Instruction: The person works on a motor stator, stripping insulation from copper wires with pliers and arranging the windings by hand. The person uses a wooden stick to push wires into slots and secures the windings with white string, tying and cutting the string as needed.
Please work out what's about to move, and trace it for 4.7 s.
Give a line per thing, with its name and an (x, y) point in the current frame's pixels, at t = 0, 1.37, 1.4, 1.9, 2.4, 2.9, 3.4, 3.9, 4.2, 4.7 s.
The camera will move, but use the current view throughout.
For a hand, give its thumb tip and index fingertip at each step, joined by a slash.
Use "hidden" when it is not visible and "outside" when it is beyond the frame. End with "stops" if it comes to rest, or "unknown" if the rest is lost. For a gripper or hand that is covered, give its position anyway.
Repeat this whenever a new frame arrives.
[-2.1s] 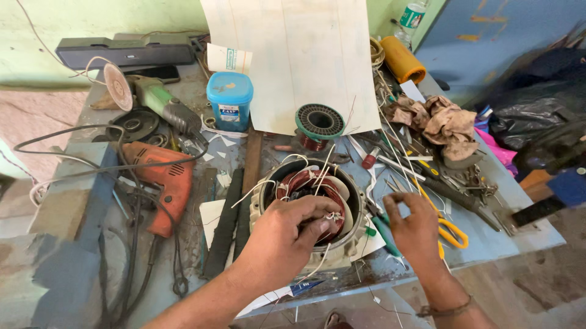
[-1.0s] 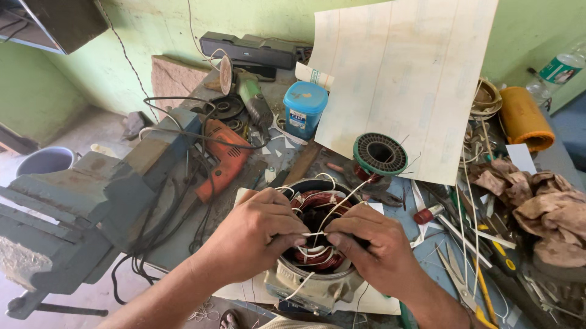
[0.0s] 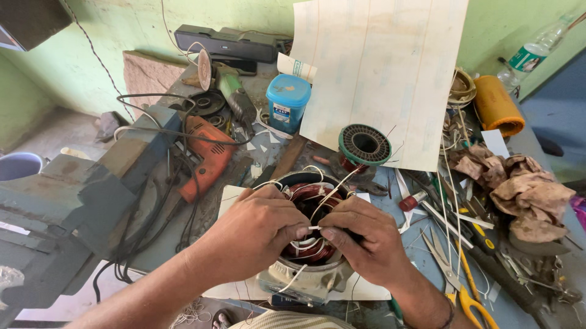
left hand: (307, 236)/(306, 233) (318, 234)/(316, 230) (318, 234)/(317, 228) (318, 239)/(314, 238) (313, 240)/(310, 239) (312, 241)/(309, 240) (329, 240)/(319, 234) (329, 243)/(323, 239) (326, 245)/(322, 231) (282, 241)/(299, 212)
right hand: (325, 232)/(324, 223) (328, 230)/(331, 223) (328, 231)/(331, 224) (331, 234)/(332, 228) (332, 233)/(335, 225) (337, 230)/(337, 225) (339, 231)/(338, 227) (340, 233)/(340, 230) (340, 232)/(342, 223) (319, 236)/(319, 219)

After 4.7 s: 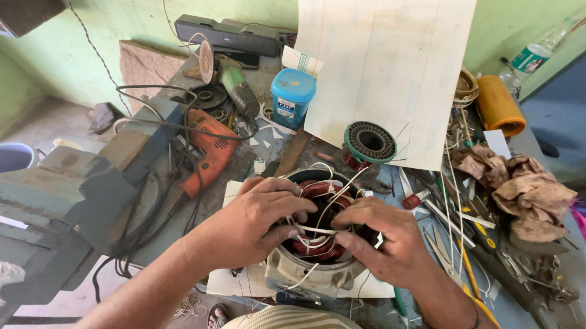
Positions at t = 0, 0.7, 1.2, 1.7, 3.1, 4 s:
motor stator with copper windings: (317, 228) (311, 224) (310, 220) (314, 218) (315, 216) (310, 219)
left hand: (295, 239)/(314, 210) (296, 237)/(307, 213) (300, 237)/(301, 228) (291, 249)/(296, 235) (317, 250)/(307, 246) (324, 273)/(326, 245)
right hand: (335, 235)/(335, 218) (334, 234)/(335, 220) (329, 240)/(330, 225) (346, 263)/(341, 239) (328, 260)/(328, 242) (329, 273)/(331, 235)

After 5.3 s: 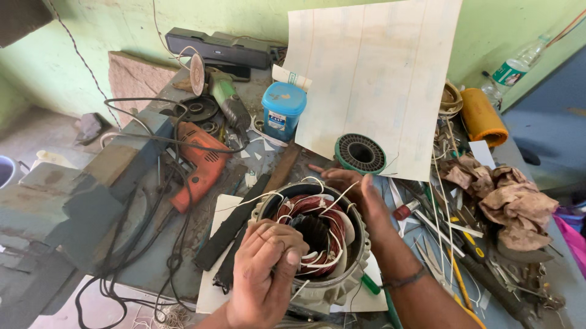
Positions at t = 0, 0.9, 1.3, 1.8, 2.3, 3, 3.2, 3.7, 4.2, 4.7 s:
motor stator with copper windings: (311, 239) (315, 237) (324, 226) (322, 224) (318, 226) (310, 225) (302, 226) (292, 230) (296, 236) (298, 237)
left hand: (297, 244)/(300, 246) (302, 212)/(299, 217) (310, 207)/(318, 195) (310, 210)/(314, 203) (286, 234)/(318, 184) (304, 247)/(306, 192) (303, 247)/(303, 197) (287, 232)/(302, 218) (285, 262)/(280, 249) (271, 263)/(293, 247)
right hand: (372, 179)/(332, 180) (380, 233)/(360, 221) (382, 233)/(359, 224) (380, 235)/(358, 228) (379, 232)/(359, 225) (358, 242)/(347, 230) (344, 236)/(334, 229) (316, 260)/(305, 238) (323, 277)/(316, 258) (318, 255)/(319, 249)

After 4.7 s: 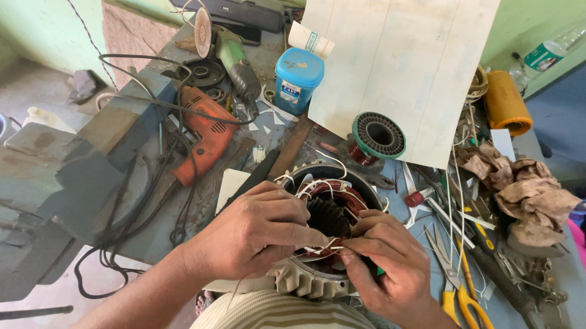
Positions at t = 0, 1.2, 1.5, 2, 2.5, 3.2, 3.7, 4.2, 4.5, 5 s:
left hand: (295, 256)/(322, 241) (313, 272)/(315, 253) (318, 264)/(319, 246) (310, 235)/(323, 222) (320, 248)/(319, 239) (318, 257)/(320, 244) (314, 259)/(315, 247) (317, 261)/(328, 237) (315, 267)/(308, 250) (312, 266)/(301, 249)
right hand: (344, 248)/(347, 243) (443, 313)/(455, 294) (345, 282)/(345, 254) (350, 258)/(342, 241) (344, 260)/(349, 239) (343, 261)/(338, 243) (348, 256)/(347, 243) (372, 224)/(371, 216) (381, 209)/(376, 207) (379, 209)/(376, 207)

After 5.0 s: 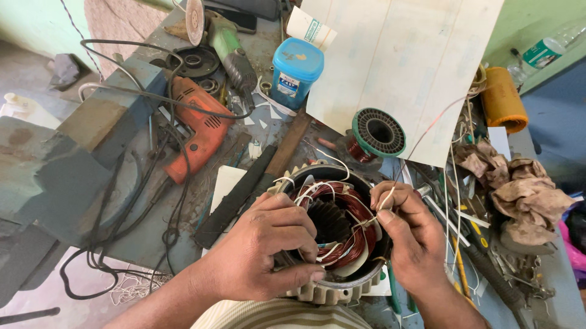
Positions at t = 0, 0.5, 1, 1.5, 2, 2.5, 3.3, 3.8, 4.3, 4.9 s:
left hand: (317, 279)/(306, 260) (316, 274)/(319, 262) (279, 222)/(276, 211) (300, 256)/(298, 244) (324, 279)/(322, 255) (322, 265)/(311, 257) (298, 245)/(305, 231) (315, 264)/(318, 251) (311, 263)/(317, 252) (300, 260)/(290, 252)
right hand: (384, 215)/(382, 213) (370, 236)/(376, 232) (388, 208)/(385, 206) (346, 257)/(348, 243) (343, 261)/(346, 250) (352, 287)/(357, 270) (339, 264)/(339, 250) (340, 265)/(339, 248) (340, 265)/(341, 248) (321, 266)/(322, 248)

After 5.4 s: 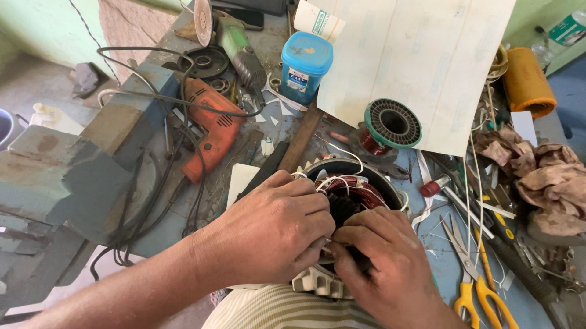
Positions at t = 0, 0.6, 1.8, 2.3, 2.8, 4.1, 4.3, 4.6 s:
motor stator with copper windings: (341, 224) (341, 228) (368, 223) stops
yellow-handled scissors: (471, 271) hidden (527, 309) outside outside outside outside hidden
long white insulation sleeving: (479, 186) (479, 186) (506, 227) (512, 233) (498, 214) stops
short white sleeve piece: hidden hidden hidden hidden (532, 301) (442, 258) (430, 253) (548, 205)
left hand: (318, 249)/(311, 237) (317, 201)/(316, 196) (501, 311)/(496, 315) (537, 305)/(539, 272) (525, 303)/(539, 241) (505, 312)/(495, 296) (468, 210)/(476, 159) (469, 187)/(458, 185)
right hand: (337, 251)/(339, 240) (383, 197)/(389, 173) outside/(508, 311) unknown

